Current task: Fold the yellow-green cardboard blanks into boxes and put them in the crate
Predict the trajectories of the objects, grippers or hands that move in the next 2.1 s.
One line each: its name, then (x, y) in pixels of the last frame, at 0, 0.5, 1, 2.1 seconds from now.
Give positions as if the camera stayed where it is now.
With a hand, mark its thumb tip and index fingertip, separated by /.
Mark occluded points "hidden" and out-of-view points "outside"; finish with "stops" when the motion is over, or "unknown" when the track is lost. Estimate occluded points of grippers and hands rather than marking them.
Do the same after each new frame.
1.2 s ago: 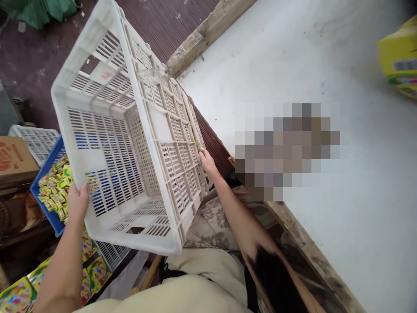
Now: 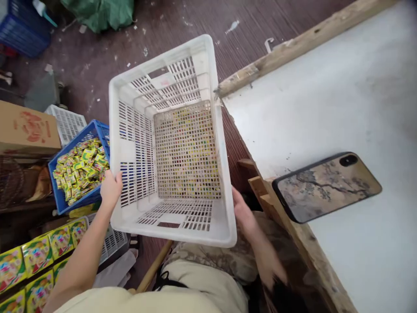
white plastic crate: (173, 146) (175, 156) (175, 170) (162, 174)
left hand: (120, 173)/(113, 174) (123, 173)/(119, 175) (129, 187)/(126, 186) (123, 191)/(118, 187)
right hand: (228, 201)/(224, 187) (233, 206)/(240, 198) (250, 218)/(246, 208) (241, 246)/(242, 232)

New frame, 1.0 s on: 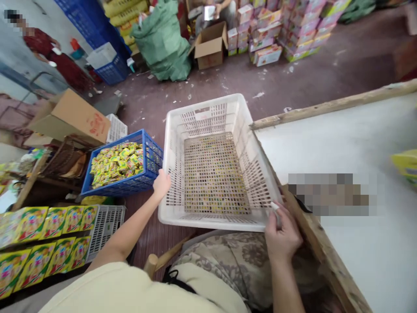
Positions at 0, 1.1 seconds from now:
white plastic crate: (214, 167) (200, 171)
right hand: (273, 212)/(270, 206) (260, 250)/(261, 238)

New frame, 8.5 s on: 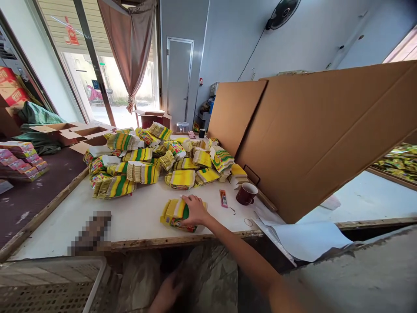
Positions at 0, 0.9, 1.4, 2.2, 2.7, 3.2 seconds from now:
stack of yellow-green cardboard blanks: (182, 214) (158, 270) (162, 283) (167, 283) (169, 289) (167, 286)
left hand: (186, 282)/(184, 275) (158, 277)/(164, 258) (140, 289)/(156, 274) (144, 285)/(162, 267) (148, 293)/(168, 279) unknown
right hand: (180, 225)/(182, 196) (172, 266)/(172, 228) (176, 263)/(175, 249) (187, 247)/(187, 251) (190, 244)/(192, 251) (199, 238)/(201, 250)

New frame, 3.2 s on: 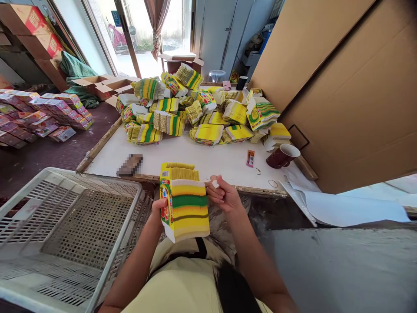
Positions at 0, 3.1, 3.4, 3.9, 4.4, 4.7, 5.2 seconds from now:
stack of yellow-green cardboard blanks: (184, 203) hidden (156, 184) (159, 185) (166, 192) (171, 197) (189, 213)
right hand: (217, 176)/(217, 187) (183, 227)/(188, 226) (173, 256)/(182, 246) (172, 206)/(180, 205) (192, 186)/(191, 186) (213, 169)/(208, 169) (235, 183)/(233, 181)

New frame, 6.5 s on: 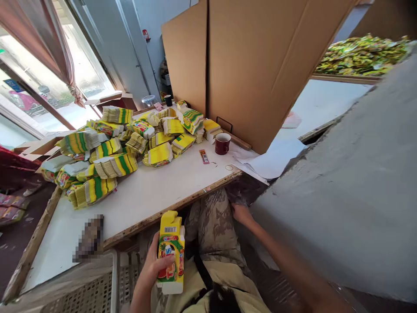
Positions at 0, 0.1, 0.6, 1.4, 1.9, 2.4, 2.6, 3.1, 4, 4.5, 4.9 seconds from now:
stack of yellow-green cardboard blanks: (171, 252) (157, 235) (155, 186) (153, 187) (163, 197) (151, 186) (148, 182) (153, 191) (153, 189) stops
left hand: (172, 253)/(167, 229) (161, 242)/(155, 217) (157, 196)/(148, 175) (157, 196)/(148, 175) (157, 204)/(171, 196) (157, 211)/(161, 196) (149, 207)/(131, 185) (153, 206)/(145, 184) (153, 199)/(137, 184) (154, 203)/(139, 181) (161, 201)/(150, 182)
right hand: (229, 212)/(230, 208) (229, 213)/(231, 209) (205, 229)/(197, 222) (148, 186)/(148, 172) (162, 180)/(159, 194) (151, 184)/(145, 174) (155, 193)/(144, 172) (159, 203)/(150, 179) (165, 203)/(163, 175) (165, 200)/(160, 176) (165, 198)/(161, 178)

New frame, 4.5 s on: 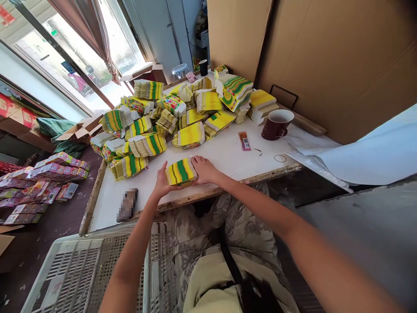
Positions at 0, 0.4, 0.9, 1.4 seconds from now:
left hand: (182, 186)/(167, 162) (188, 185)/(178, 164) (189, 182)/(177, 163) (188, 181)/(177, 163)
right hand: (193, 184)/(189, 159) (192, 182)/(189, 161) (204, 175)/(200, 168) (205, 175)/(199, 175)

